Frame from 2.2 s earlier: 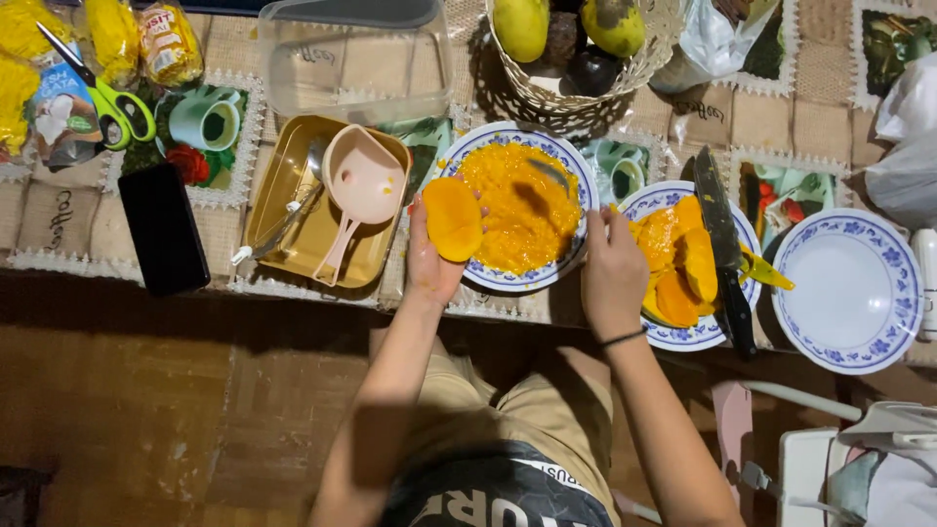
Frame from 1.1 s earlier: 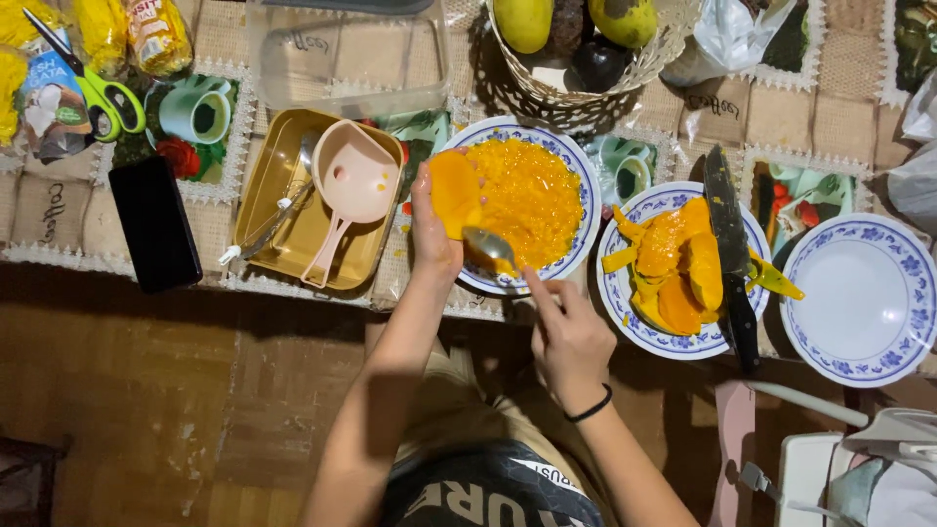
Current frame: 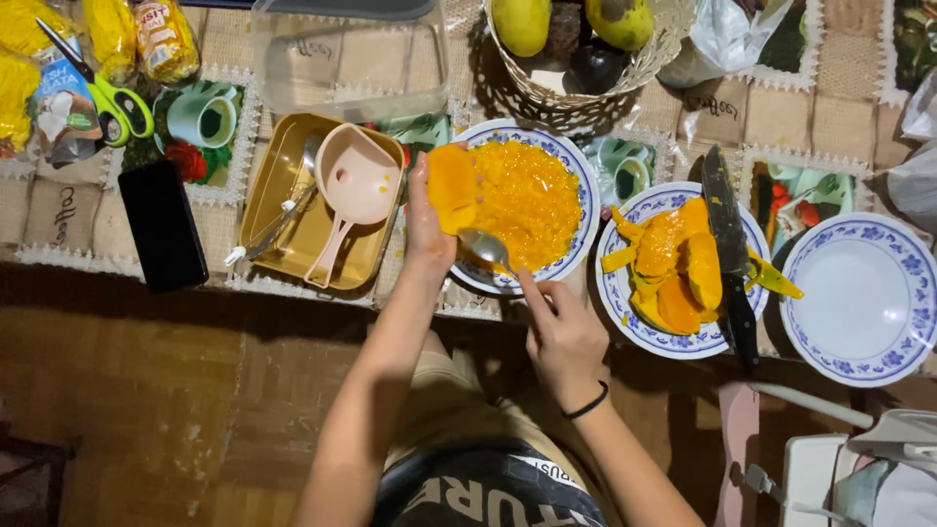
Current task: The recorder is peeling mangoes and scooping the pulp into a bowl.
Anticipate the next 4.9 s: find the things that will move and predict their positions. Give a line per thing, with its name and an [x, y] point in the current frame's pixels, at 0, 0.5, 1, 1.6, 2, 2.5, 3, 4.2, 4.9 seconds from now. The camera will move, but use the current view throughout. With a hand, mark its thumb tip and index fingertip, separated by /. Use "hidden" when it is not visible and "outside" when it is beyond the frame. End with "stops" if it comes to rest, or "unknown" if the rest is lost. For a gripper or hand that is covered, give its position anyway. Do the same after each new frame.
metal spoon: [507, 265] [502, 255] [502, 255] [517, 249] [511, 256] [516, 252] [516, 256] [511, 256] [518, 238]
left hand: [417, 157]/[458, 147] [431, 156]/[472, 150] [433, 158]/[470, 152] [430, 155]/[470, 148] [431, 155]/[474, 149] [430, 161]/[465, 151] [430, 173]/[462, 156] [418, 169]/[453, 154] [422, 171]/[452, 152]
right hand: [544, 313]/[522, 267] [539, 299]/[516, 258] [533, 294]/[516, 257] [547, 296]/[526, 255] [542, 301]/[526, 256] [542, 295]/[529, 259] [537, 308]/[522, 269] [536, 301]/[520, 263] [541, 291]/[526, 248]

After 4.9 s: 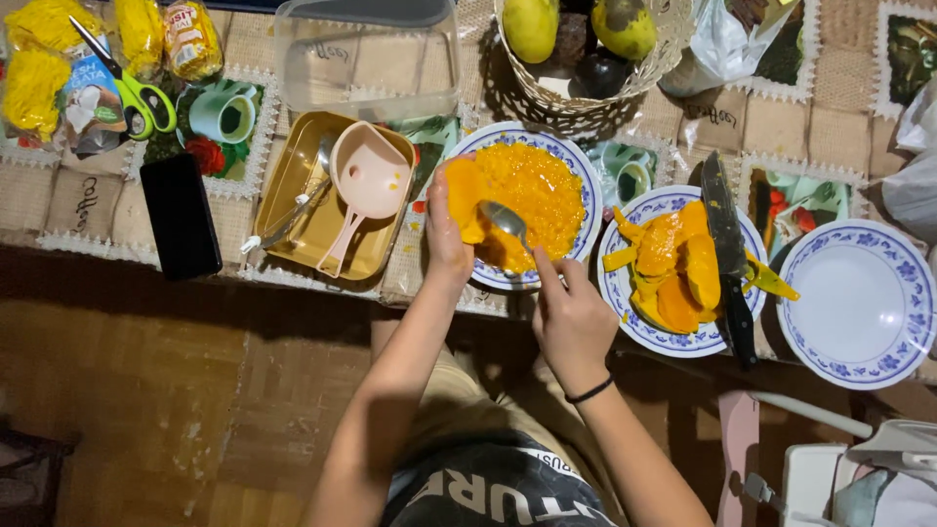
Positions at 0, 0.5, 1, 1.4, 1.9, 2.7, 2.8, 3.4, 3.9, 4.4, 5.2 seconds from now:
metal spoon: [526, 244] [515, 255] [517, 247] [515, 257] [516, 250] [522, 249] [519, 257] [518, 259] [526, 250] [525, 270] [530, 274]
right hand: [547, 296]/[534, 253] [540, 301]/[526, 257] [541, 294]/[530, 250] [541, 297]/[527, 254] [541, 293]/[531, 252] [550, 296]/[533, 252] [548, 303]/[531, 260] [545, 305]/[529, 258] [548, 301]/[536, 255] [546, 317]/[533, 281] [550, 322]/[543, 286]

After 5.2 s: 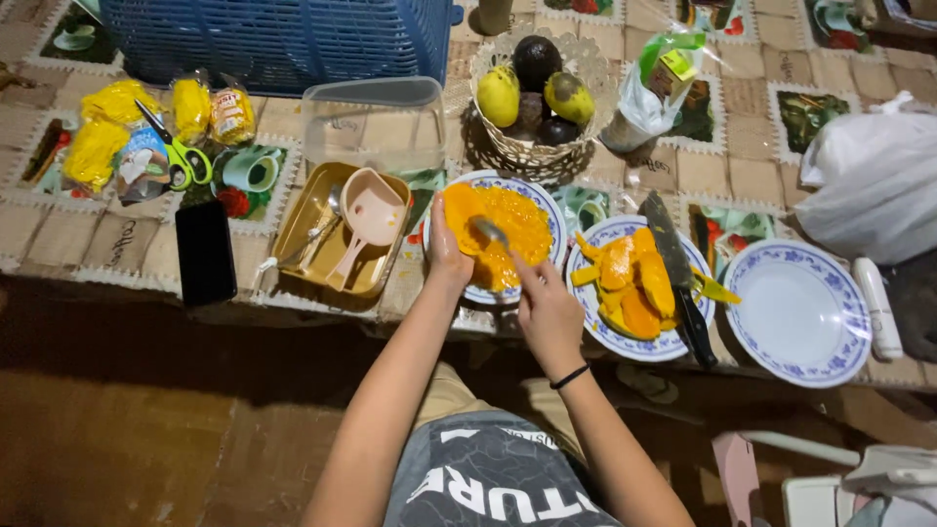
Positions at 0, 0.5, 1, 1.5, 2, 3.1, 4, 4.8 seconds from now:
metal spoon: [508, 249] [505, 244] [513, 225] [511, 244] [512, 238] [509, 250] [515, 231] [513, 225]
right hand: [528, 289]/[518, 257] [525, 280]/[511, 242] [533, 261]/[521, 227] [532, 276]/[517, 243] [529, 273]/[518, 236] [528, 283]/[514, 248] [533, 272]/[518, 237] [535, 259]/[522, 228]

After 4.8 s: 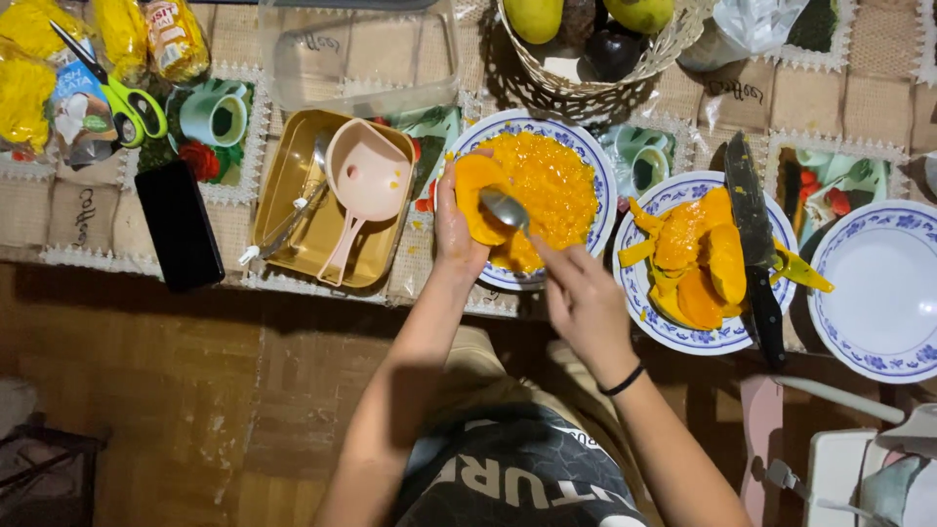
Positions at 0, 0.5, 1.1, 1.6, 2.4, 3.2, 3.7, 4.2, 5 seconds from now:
metal spoon: [527, 231] [525, 255] [523, 248] [526, 239] [521, 231] [528, 250] [526, 254] [528, 240] [521, 231]
right hand: [554, 277]/[538, 237] [551, 294]/[531, 255] [550, 287]/[532, 247] [553, 287]/[529, 249] [550, 274]/[531, 238] [554, 291]/[535, 252] [554, 300]/[530, 257] [557, 289]/[535, 249] [548, 280]/[529, 241]

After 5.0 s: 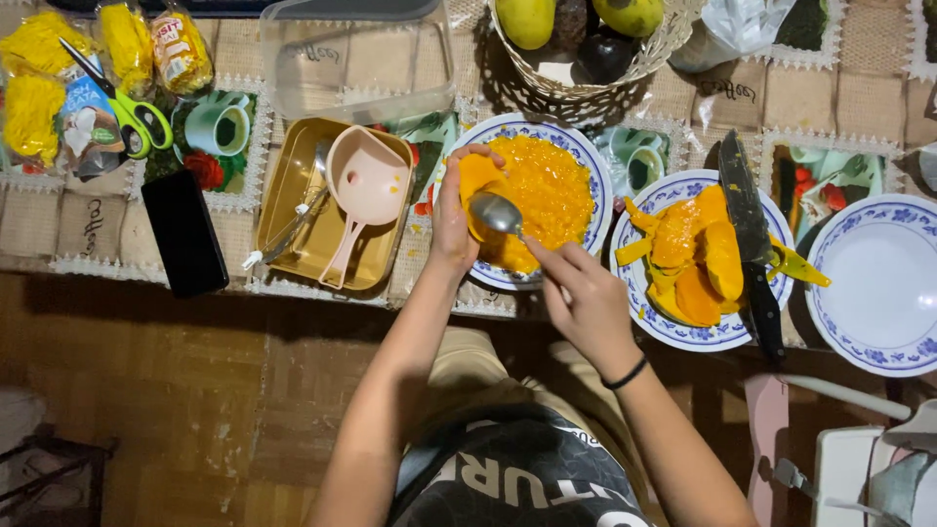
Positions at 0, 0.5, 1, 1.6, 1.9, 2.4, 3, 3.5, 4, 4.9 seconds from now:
mango half: [482, 195] [476, 191] [483, 199] [484, 183] [497, 177] [480, 199] [481, 202] [481, 207] [481, 204] [488, 212]
metal spoon: [521, 234] [511, 248] [526, 250] [540, 263] [528, 251] [545, 226] [524, 234] [527, 239] [515, 258] [581, 252]
left hand: [450, 158]/[484, 156] [444, 157]/[478, 155] [454, 164]/[486, 161] [472, 155]/[498, 150] [493, 162]/[512, 154] [445, 152]/[489, 153] [445, 157]/[494, 159] [447, 166]/[489, 169] stops
right hand: [548, 282]/[529, 244] [540, 287]/[519, 248] [552, 292]/[528, 256] [562, 307]/[543, 268] [546, 295]/[530, 253] [569, 266]/[558, 232] [538, 279]/[530, 239] [537, 286]/[534, 243] [532, 300]/[527, 257] [595, 276]/[583, 259]

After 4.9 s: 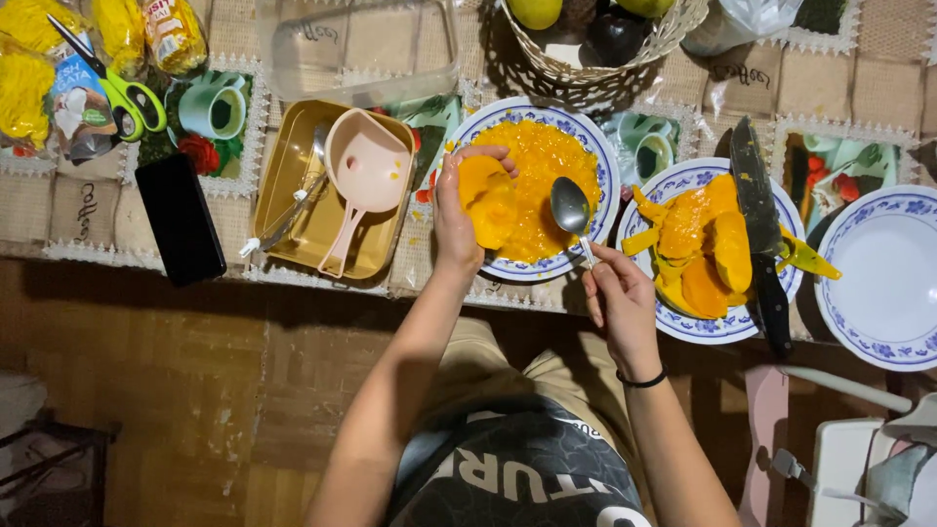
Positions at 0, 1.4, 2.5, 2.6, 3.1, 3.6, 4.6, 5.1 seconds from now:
mango half: [488, 201] [493, 198] [502, 188] [481, 191] stops
metal spoon: [584, 240] [558, 231] [589, 255] [559, 239] [509, 219] [504, 218] [503, 214] [502, 225]
left hand: [444, 159]/[496, 153] [458, 148]/[505, 154] [472, 152]/[510, 146] [454, 151]/[495, 144] [440, 153]/[472, 140] [440, 149]/[473, 136] [438, 148]/[476, 134] [441, 147]/[483, 137]
right hand: [598, 265]/[586, 248] [581, 246]/[584, 248] [604, 297]/[606, 282] [574, 275]/[572, 252] [525, 264]/[510, 229] [524, 265]/[510, 222] [523, 261]/[510, 221] [520, 270]/[506, 232]

